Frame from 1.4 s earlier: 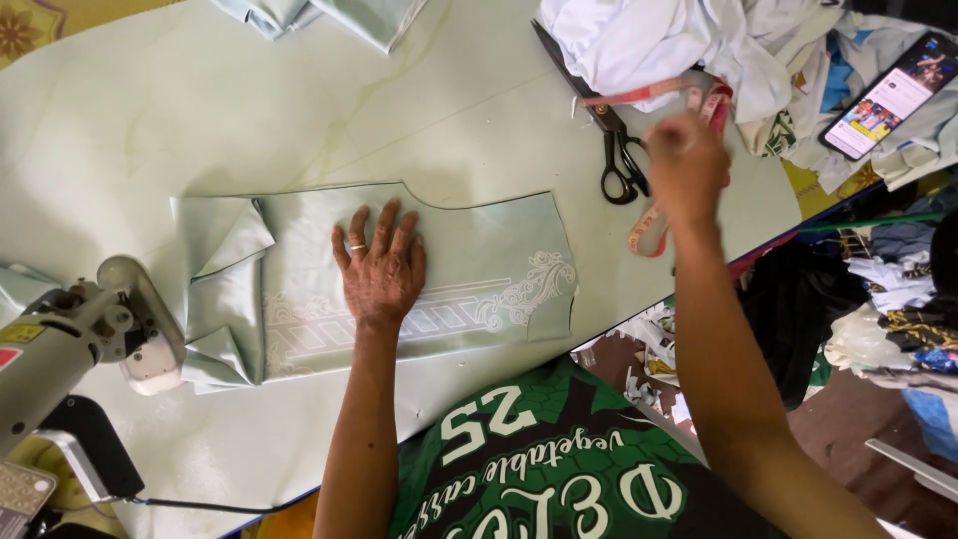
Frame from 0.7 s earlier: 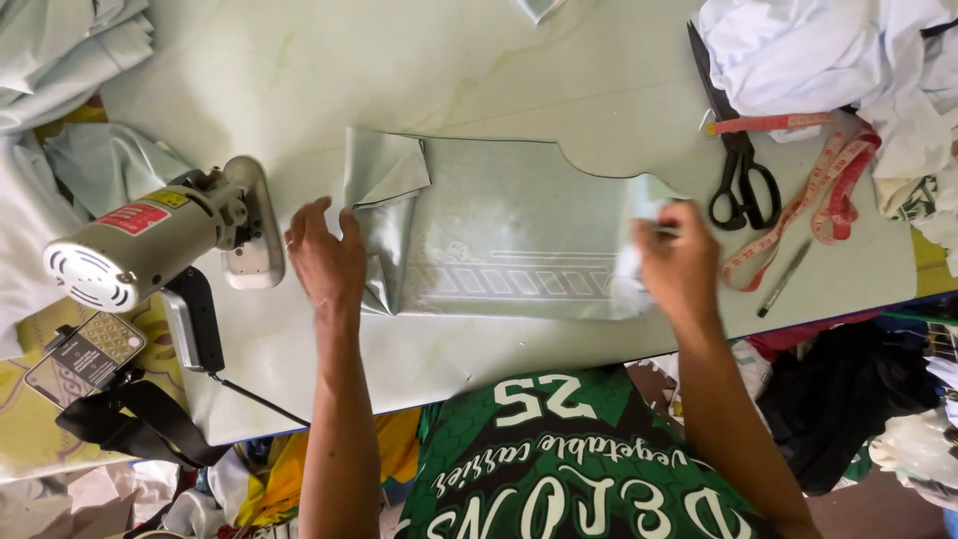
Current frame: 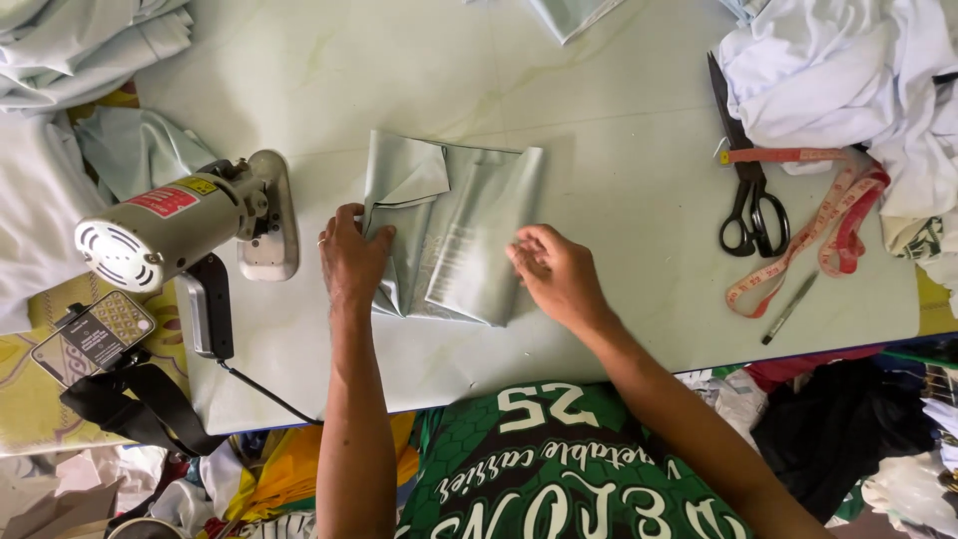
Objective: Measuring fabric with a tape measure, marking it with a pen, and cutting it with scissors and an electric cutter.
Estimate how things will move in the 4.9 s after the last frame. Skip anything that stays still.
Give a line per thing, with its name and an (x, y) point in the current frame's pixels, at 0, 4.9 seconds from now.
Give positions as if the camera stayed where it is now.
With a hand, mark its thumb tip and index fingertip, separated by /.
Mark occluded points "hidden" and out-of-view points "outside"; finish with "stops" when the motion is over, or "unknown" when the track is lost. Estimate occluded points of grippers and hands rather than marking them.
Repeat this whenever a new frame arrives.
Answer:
right hand: (509, 256)/(520, 239) outside

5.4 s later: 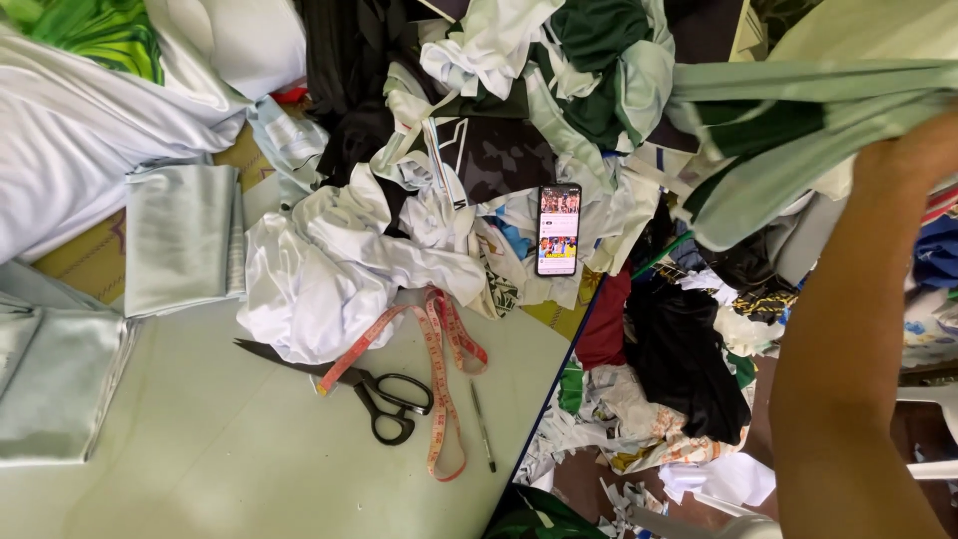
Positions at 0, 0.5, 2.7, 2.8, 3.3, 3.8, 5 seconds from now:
red tape measure: (433, 341) (433, 341) (450, 314) (445, 314) (444, 292) hidden (450, 244)
black tailor's scissors: (352, 376) (352, 376) (352, 376) (352, 376) (352, 376) (352, 376) (358, 340)
green fabric with white lines: (793, 135) (809, 420) outside outside outside outside outside
right hand: outside (862, 466)/(717, 439) (505, 336)/(506, 325) (466, 331)/(473, 309) (450, 271)/(441, 265) unknown

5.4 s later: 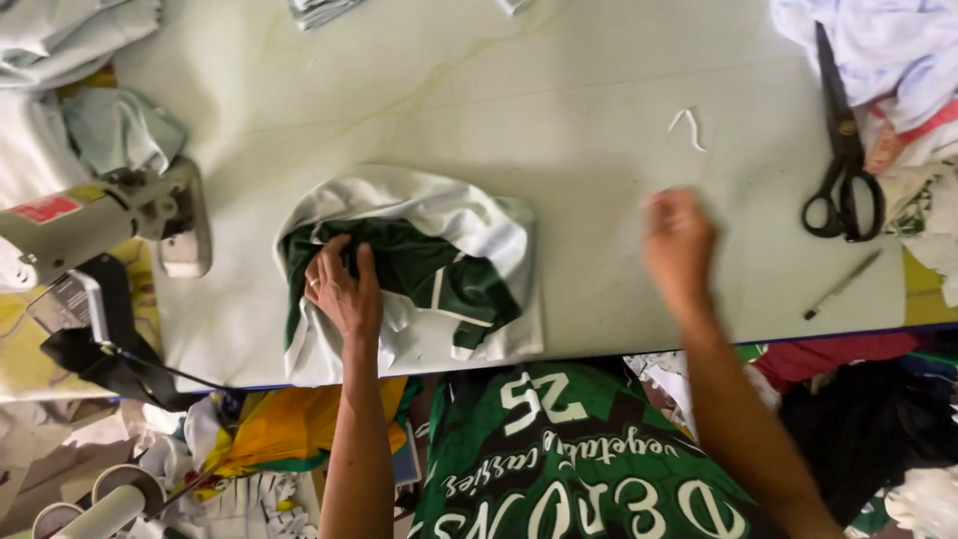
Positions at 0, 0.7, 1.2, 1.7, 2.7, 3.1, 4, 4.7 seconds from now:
green fabric with white lines: (407, 273) (489, 259) (521, 119) (534, 107) (458, 230) (467, 243) (410, 120) (427, 206)
left hand: (367, 248)/(347, 241) (321, 224)/(322, 214) (349, 109)/(351, 71) unknown
right hand: (656, 205)/(658, 208) (704, 169)/(710, 165) outside (703, 332)/(691, 316) (704, 233)/(708, 232) (747, 227)/(762, 205) (834, 168)/(847, 146) (689, 266)/(690, 261)

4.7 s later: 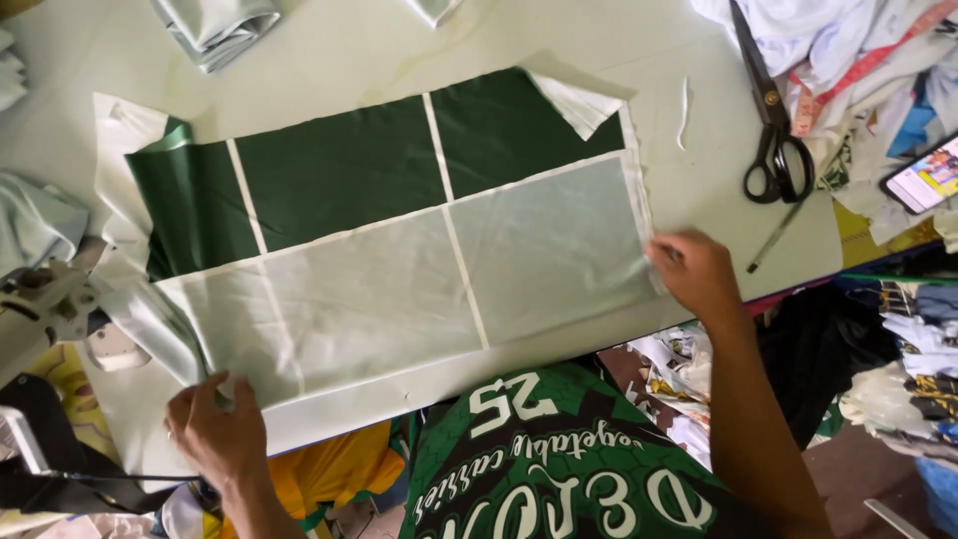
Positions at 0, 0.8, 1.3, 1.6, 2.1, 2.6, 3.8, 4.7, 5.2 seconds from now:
black tailor's scissors: (771, 112) (771, 112) (771, 112) (771, 112) (771, 112) (771, 112) (771, 112) (767, 105) (726, 155)
green fabric with white lines: (382, 240) (380, 232) (381, 227) (377, 227) (375, 215) (379, 216) (378, 196) (438, 166) (450, 178)
left hand: (240, 384)/(223, 374) (260, 270)/(245, 263) (255, 263)/(250, 269) (254, 264)/(244, 260) (232, 240)/(232, 241) (216, 183)/(220, 180) (215, 151)/(210, 128) (343, 212)/(326, 182) (376, 206)/(354, 195)
right hand: (651, 251)/(651, 245) (616, 164)/(625, 157) (625, 168)/(635, 167) (625, 258)/(612, 255) (645, 164)/(635, 163) (615, 92)/(608, 92) (608, 53)/(597, 43) (754, 158)/(767, 146) (699, 211)/(708, 200)

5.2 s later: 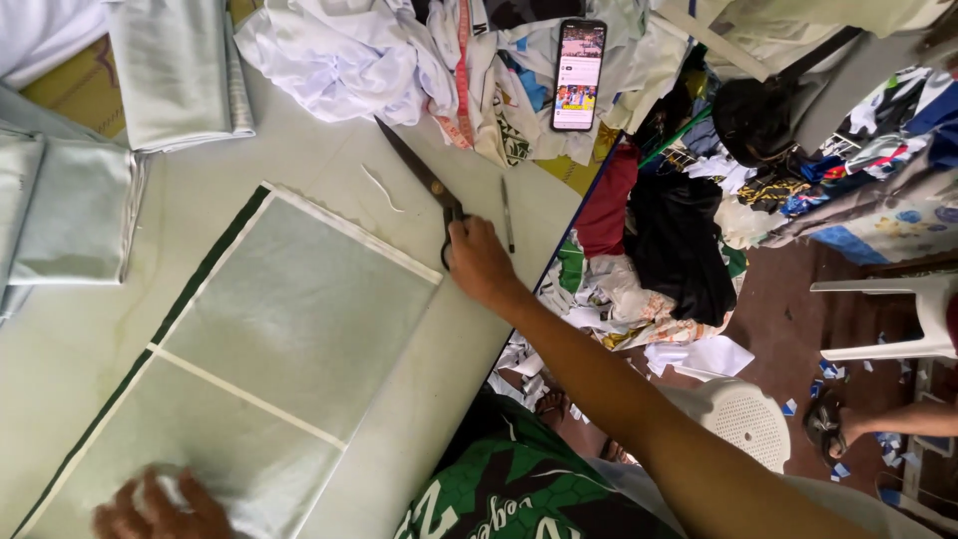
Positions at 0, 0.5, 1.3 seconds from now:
black tailor's scissors: (440, 195) (489, 318) (474, 259)
left hand: (179, 467)/(151, 476) (224, 450)/(183, 451) (216, 453)/(174, 455)
right hand: (456, 245)/(455, 233) (485, 352)/(500, 369) (472, 231)/(477, 232)

